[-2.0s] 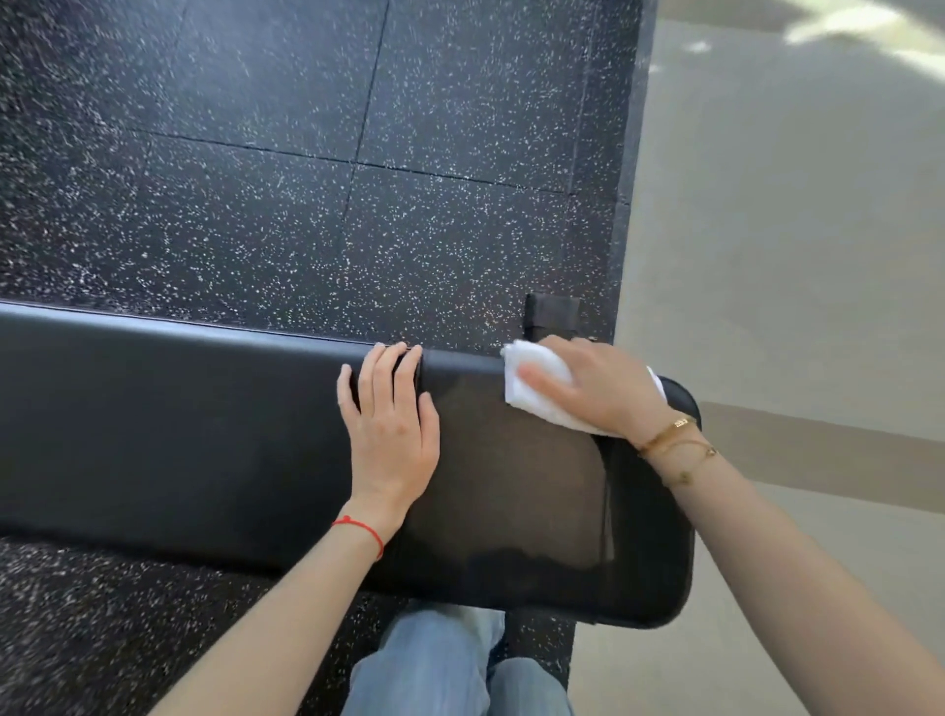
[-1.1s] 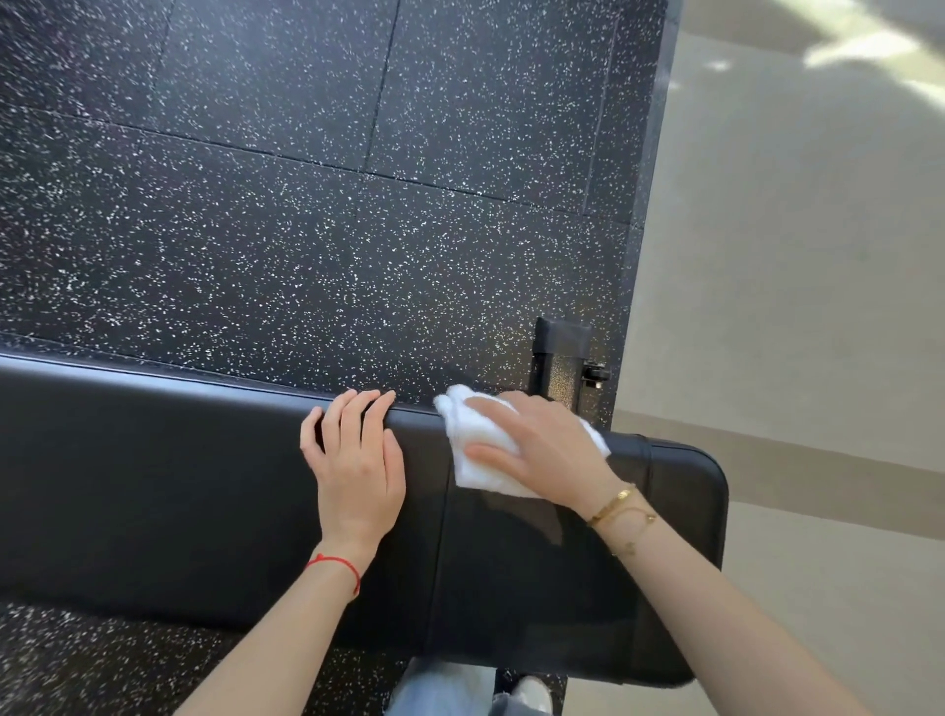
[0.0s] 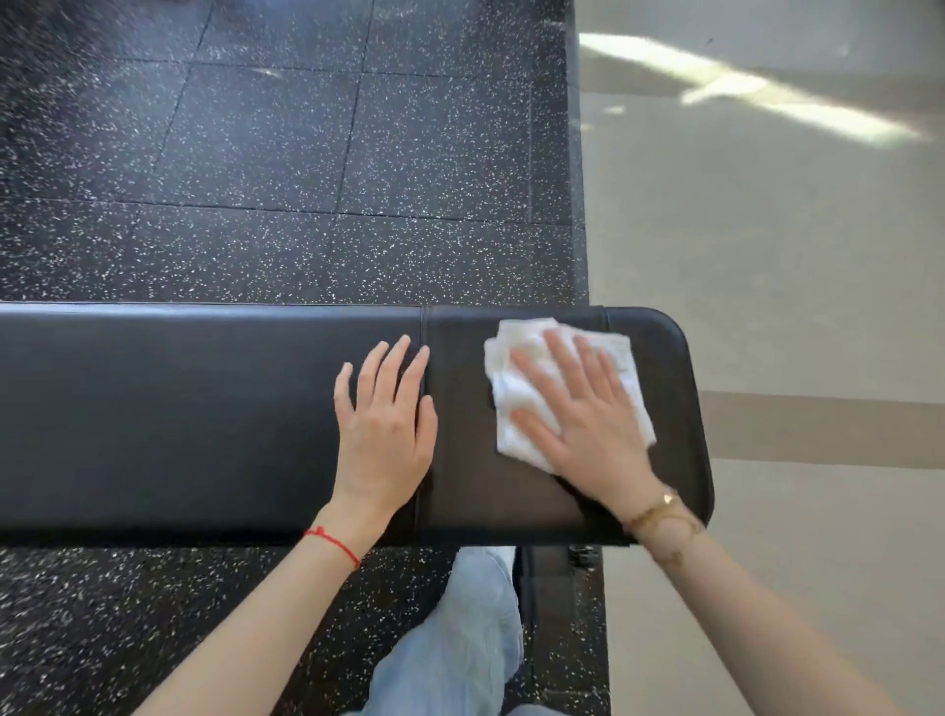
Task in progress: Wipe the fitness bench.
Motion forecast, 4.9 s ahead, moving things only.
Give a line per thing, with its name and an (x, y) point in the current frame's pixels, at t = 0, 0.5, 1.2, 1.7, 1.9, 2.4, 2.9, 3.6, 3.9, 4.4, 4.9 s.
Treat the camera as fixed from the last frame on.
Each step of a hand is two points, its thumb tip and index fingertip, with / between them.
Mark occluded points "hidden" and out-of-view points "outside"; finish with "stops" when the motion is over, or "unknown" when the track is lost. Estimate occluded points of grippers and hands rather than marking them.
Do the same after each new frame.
white cleaning cloth: (564, 393) (596, 394) (615, 515) (631, 518) (644, 524) (554, 514) (455, 502) (556, 522) (657, 517) (684, 521) (672, 379)
left hand: (421, 396)/(416, 352) (439, 416)/(427, 362) (440, 479)/(438, 437) (432, 488)/(434, 453) (433, 484)/(433, 451) (428, 496)/(430, 452) (329, 498)/(327, 454) (397, 505)/(396, 459) (502, 498)/(496, 449) (560, 486)/(545, 434) (552, 480)/(543, 434)
right hand: (523, 406)/(526, 352) (555, 403)/(561, 338) (562, 534)/(581, 474) (575, 534)/(599, 478) (599, 542)/(616, 483) (504, 540)/(509, 479) (404, 531)/(409, 477) (501, 537)/(529, 479) (623, 514)/(662, 477) (671, 518)/(730, 483) (659, 386)/(686, 341)

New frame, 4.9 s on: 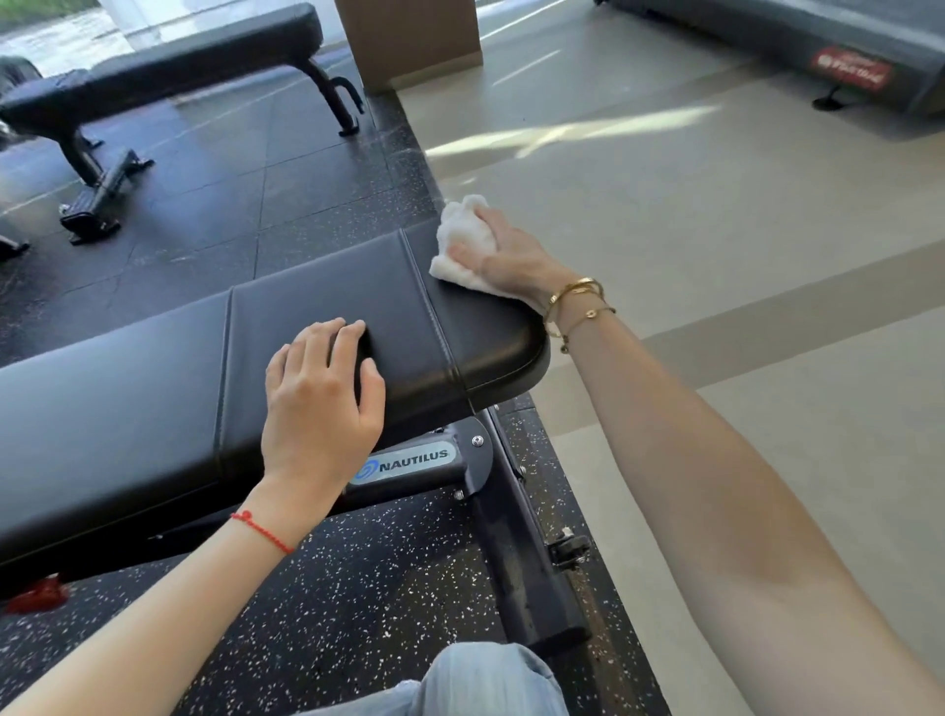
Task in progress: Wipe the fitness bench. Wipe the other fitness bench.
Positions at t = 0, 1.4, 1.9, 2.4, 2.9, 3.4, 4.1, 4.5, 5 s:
white cleaning cloth: (472, 248) (322, 390) (234, 422) (105, 178) hidden hidden hidden outside outside
left hand: (361, 362)/(351, 332) (180, 437)/(187, 404) (101, 465)/(111, 431) outside unknown
right hand: (451, 249)/(470, 213) (275, 468)/(251, 393) (173, 480)/(164, 429) outside/(25, 164) unknown

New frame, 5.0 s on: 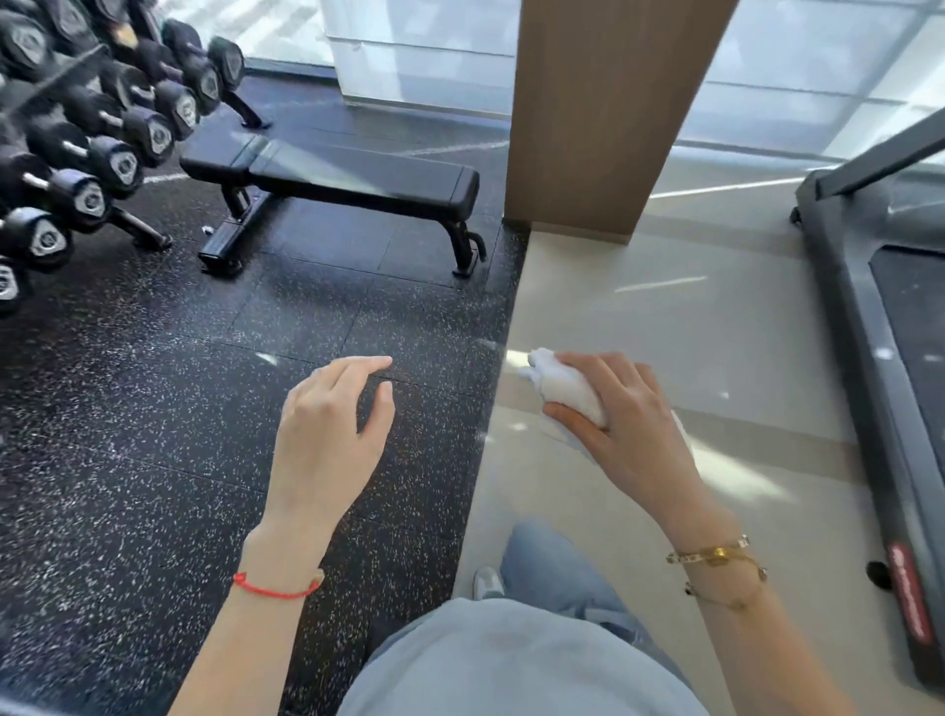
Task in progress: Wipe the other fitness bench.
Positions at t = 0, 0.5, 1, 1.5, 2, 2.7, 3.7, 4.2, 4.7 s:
white cleaning cloth: (594, 409) (510, 163) (438, 65) (387, 17) (416, 57) (429, 176) (420, 175) (418, 174) (439, 186)
left hand: (382, 388)/(386, 366) (373, 161)/(372, 152) (336, 54)/(337, 56) outside (354, 36)/(360, 38) (392, 173)/(396, 171) stops
right hand: (551, 402)/(558, 361) (481, 159)/(486, 145) (414, 61)/(419, 56) (367, 10)/(379, 13) (400, 51)/(411, 53) (413, 176)/(420, 171) (406, 172)/(409, 162) (404, 172)/(409, 164) (427, 184)/(434, 174)

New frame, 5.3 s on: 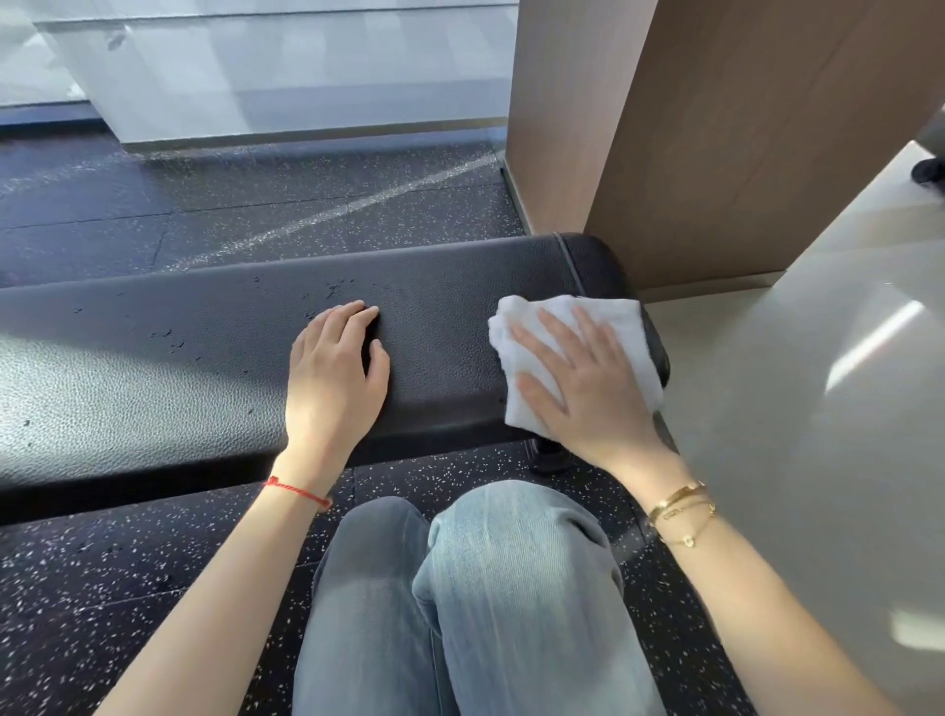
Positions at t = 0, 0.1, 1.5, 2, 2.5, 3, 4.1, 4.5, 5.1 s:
white cleaning cloth: (573, 363) (511, 370) (497, 284) (507, 285) (513, 356) (487, 390) (575, 391) (617, 338) (624, 306)
left hand: (369, 342)/(366, 312) (370, 343)/(366, 312) (369, 342)/(368, 312) (366, 343)/(363, 313) (369, 344)/(372, 322) (350, 363)/(374, 327) (364, 358)/(382, 331) (499, 334)/(486, 307) (579, 306)/(558, 276)
right hand: (521, 373)/(517, 329) (466, 390)/(453, 342) (449, 289)/(446, 250) (458, 290)/(456, 252) (469, 379)/(460, 326) (434, 434)/(431, 365) (517, 415)/(535, 355) (596, 322)/(619, 291) (622, 284)/(622, 267)

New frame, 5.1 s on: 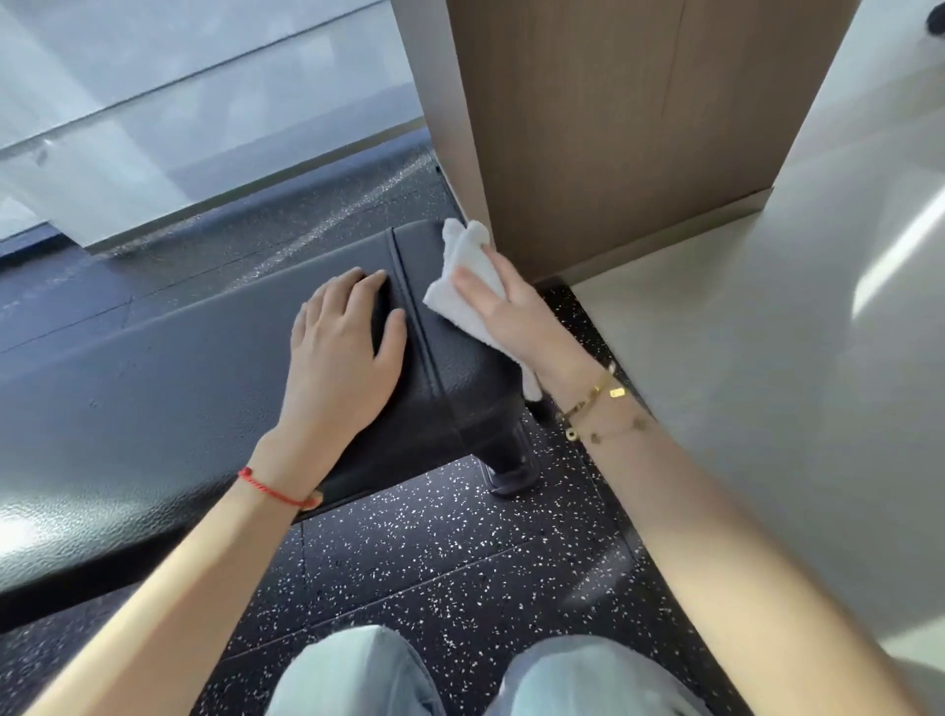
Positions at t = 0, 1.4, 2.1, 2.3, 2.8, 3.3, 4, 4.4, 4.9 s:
white cleaning cloth: (475, 292) (448, 259) (440, 246) (423, 241) (317, 258) (231, 282) (253, 270) (307, 254) (263, 284)
left hand: (395, 311)/(379, 278) (395, 313)/(378, 278) (385, 309)/(372, 274) (294, 294)/(277, 259) (172, 316)/(171, 300) (114, 329)/(126, 328) (118, 329)/(134, 329) (114, 326)/(133, 327) (115, 324)/(141, 321)
right hand: (447, 269)/(470, 244) (419, 249)/(451, 208) (405, 231)/(415, 215) (381, 233)/(383, 216) (255, 272)/(273, 268) (169, 301)/(189, 295) (182, 285)/(214, 292) (239, 264)/(279, 278) (210, 320)/(214, 276)

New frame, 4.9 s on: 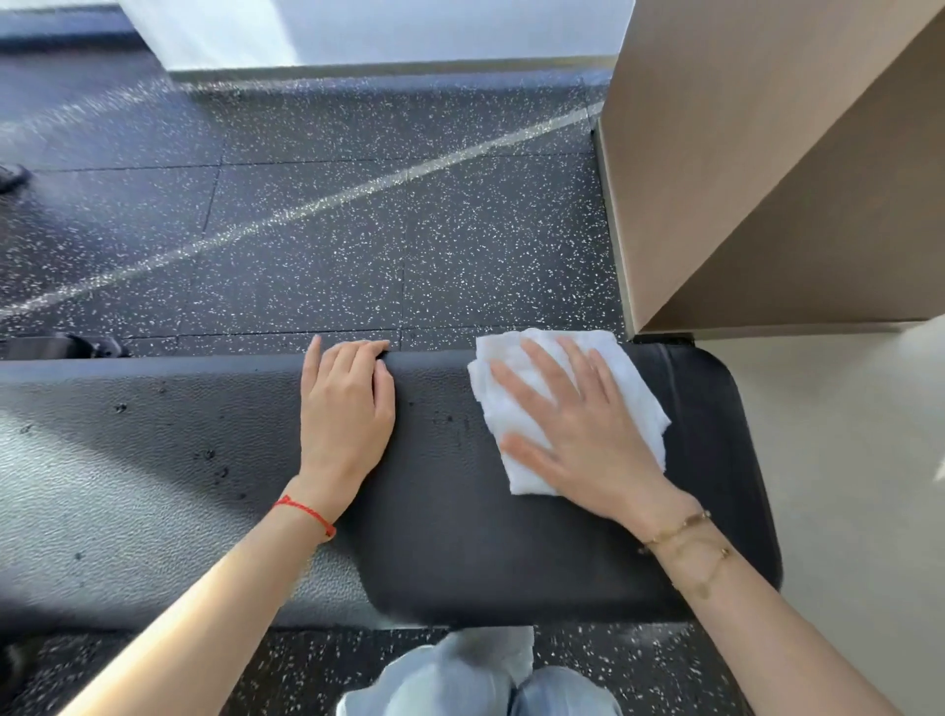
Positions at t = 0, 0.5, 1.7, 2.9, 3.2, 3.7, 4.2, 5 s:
white cleaning cloth: (564, 407) (474, 491) (357, 398) (307, 512) (392, 422) (377, 392) (401, 575) (396, 577)
left hand: (376, 362)/(381, 346) (268, 460)/(266, 406) (219, 524)/(228, 453) (174, 539)/(190, 483) (181, 536)/(191, 486) (184, 535)/(192, 485) (178, 540)/(192, 485) (171, 544)/(192, 485)
right hand: (507, 427)/(499, 360) (416, 523)/(398, 447) (286, 411)/(290, 354) (231, 538)/(221, 474) (314, 436)/(323, 374) (303, 406)/(313, 348) (336, 613)/(326, 546) (333, 616)/(333, 549)

